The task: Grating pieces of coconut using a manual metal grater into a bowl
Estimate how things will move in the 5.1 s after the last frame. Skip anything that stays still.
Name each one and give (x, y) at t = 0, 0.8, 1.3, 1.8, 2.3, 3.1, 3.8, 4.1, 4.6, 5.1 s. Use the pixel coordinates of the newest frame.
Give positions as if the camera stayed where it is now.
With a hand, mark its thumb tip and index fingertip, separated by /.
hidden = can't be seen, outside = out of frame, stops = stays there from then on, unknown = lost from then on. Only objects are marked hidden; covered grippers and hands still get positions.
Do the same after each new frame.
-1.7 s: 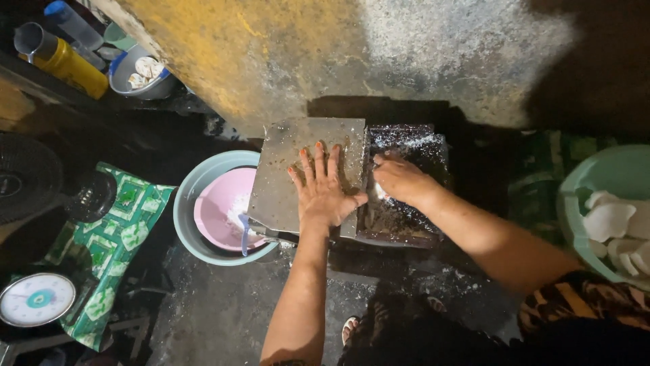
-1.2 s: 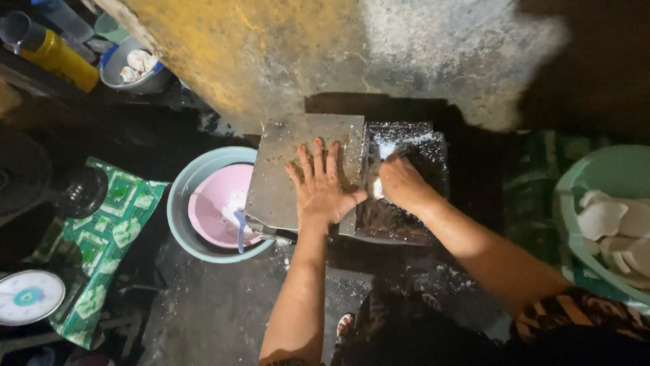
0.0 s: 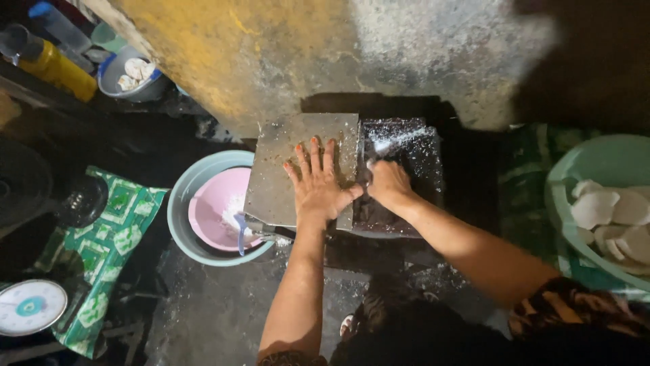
white coconut piece: (371, 177) (376, 189) (379, 188) hidden hidden hidden hidden hidden hidden hidden
white coconut piece: hidden hidden hidden hidden (570, 187) (389, 157) (370, 156) (388, 163) (373, 183) (368, 198)
right hand: (369, 184)/(374, 180) (385, 199)/(385, 194) (373, 195)/(382, 188) (366, 181)/(371, 184) (557, 186)/(567, 177) (403, 170)/(396, 159) (373, 168)/(376, 164) (394, 172)/(390, 161) (377, 191)/(374, 181) (372, 212)/(373, 208)

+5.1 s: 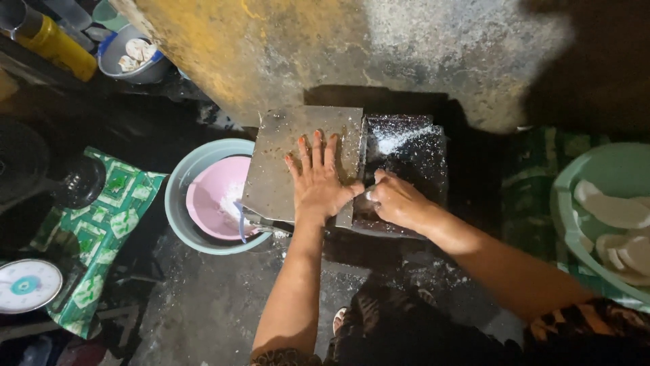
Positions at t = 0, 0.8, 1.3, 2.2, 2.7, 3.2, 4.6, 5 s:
white coconut piece: (371, 195) (378, 181) (375, 189) hidden hidden hidden hidden hidden
white coconut piece: (614, 210) (614, 210) (614, 210) (614, 210) (604, 206) (527, 144) (374, 179) (375, 181)
left hand: (368, 185)/(332, 136) (369, 186)/(331, 136) (369, 186)/(333, 135) (359, 188)/(331, 135) (350, 188)/(322, 134) (365, 182)/(331, 128) (369, 184)/(331, 136) (371, 185)/(332, 136)
right hand: (375, 210)/(375, 206) (375, 188)/(381, 172) (373, 193)/(379, 180) (357, 179)/(362, 173) (603, 223)/(595, 203) (541, 155)/(513, 128) (371, 193)/(372, 160) (376, 194)/(377, 164)

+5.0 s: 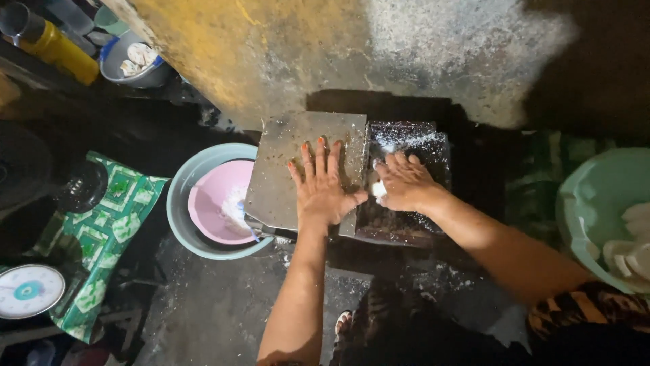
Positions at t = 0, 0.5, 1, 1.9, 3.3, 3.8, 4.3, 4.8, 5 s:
white coconut piece: (379, 188) (383, 199) (382, 194) (381, 194) (395, 166) hidden hidden hidden hidden
white coconut piece: hidden hidden hidden hidden outside (641, 225) (436, 159) (379, 193) (382, 187)
left hand: (375, 193)/(335, 144) (373, 194)/(334, 144) (371, 194)/(335, 143) (371, 194)/(335, 144) (358, 195)/(331, 142) (350, 199)/(327, 145) (364, 193)/(330, 141) (370, 194)/(334, 144) (371, 192)/(334, 142)
right hand: (379, 201)/(380, 170) (394, 214)/(386, 184) (388, 211)/(390, 186) (393, 205)/(395, 197) (390, 174)/(394, 168) (644, 217)/(648, 212) (462, 165)/(450, 151) (388, 198)/(392, 181) (399, 192)/(401, 181)

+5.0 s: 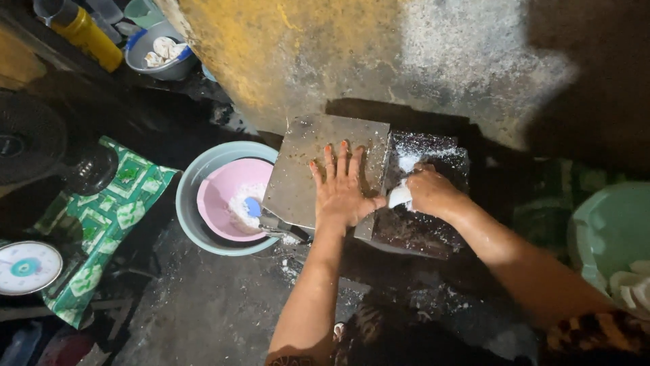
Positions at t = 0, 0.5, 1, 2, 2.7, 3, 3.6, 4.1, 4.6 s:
white coconut piece: hidden hidden hidden hidden hidden hidden outside outside (595, 221)
left hand: (391, 200)/(358, 148) (389, 202)/(358, 148) (391, 202)/(359, 149) (392, 202)/(359, 147) (390, 202)/(359, 148) (390, 203)/(359, 149) (379, 205)/(360, 149) (374, 203)/(351, 147) (383, 201)/(358, 148)
right hand: (413, 204)/(415, 194) (411, 219)/(415, 194) (404, 220)/(408, 198) (407, 210)/(413, 201) (393, 222)/(395, 218) (399, 212)/(404, 210) (378, 191)/(376, 196) (633, 270)/outside (609, 235)/(619, 199)

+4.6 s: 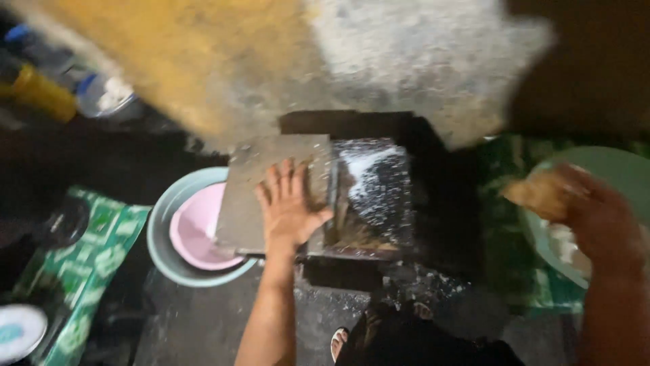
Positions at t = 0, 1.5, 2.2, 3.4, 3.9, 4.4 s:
white coconut piece: (538, 195) (343, 207) (345, 210) hidden hidden hidden
white coconut piece: hidden (609, 230) (609, 230) (609, 230) (608, 228) (563, 196)
left hand: (334, 210)/(302, 161) (338, 209)/(299, 163) (338, 212)/(301, 164) (330, 214)/(300, 163) (322, 217)/(292, 166) (335, 210)/(303, 163)
right hand: (555, 206)/(559, 169) (352, 219)/(355, 209) (352, 212)/(354, 207) (342, 197)/(346, 197) (612, 229)/(602, 222) (566, 199)/(570, 198)

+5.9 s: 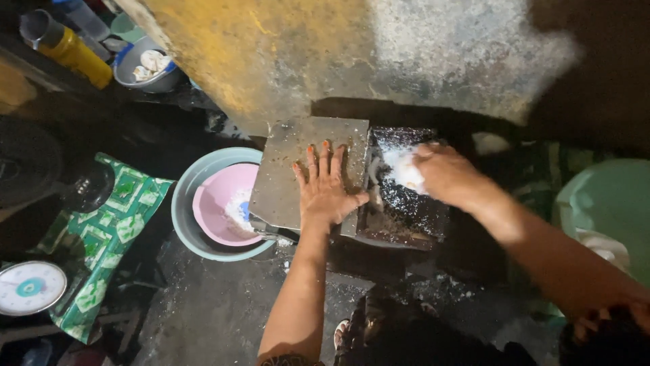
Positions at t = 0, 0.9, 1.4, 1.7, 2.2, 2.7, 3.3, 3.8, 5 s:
white coconut piece: (408, 173) (384, 179) (401, 184) (378, 199) (380, 199) (381, 198) (379, 191) (384, 195) hidden
left hand: (372, 198)/(339, 149) (375, 199)/(342, 150) (373, 199)/(341, 150) (373, 198)/(339, 151) (374, 198)/(340, 150) (374, 197)/(339, 148) (375, 196)/(340, 148) (375, 197)/(340, 148) (356, 202)/(333, 150)
right hand: (418, 186)/(415, 165) (389, 183)/(389, 176) (408, 190)/(406, 180) (386, 211)/(386, 207) (388, 209)/(388, 210) (394, 205)/(392, 198) (381, 206)/(387, 208) (385, 193)/(392, 200) (575, 228)/(580, 224)

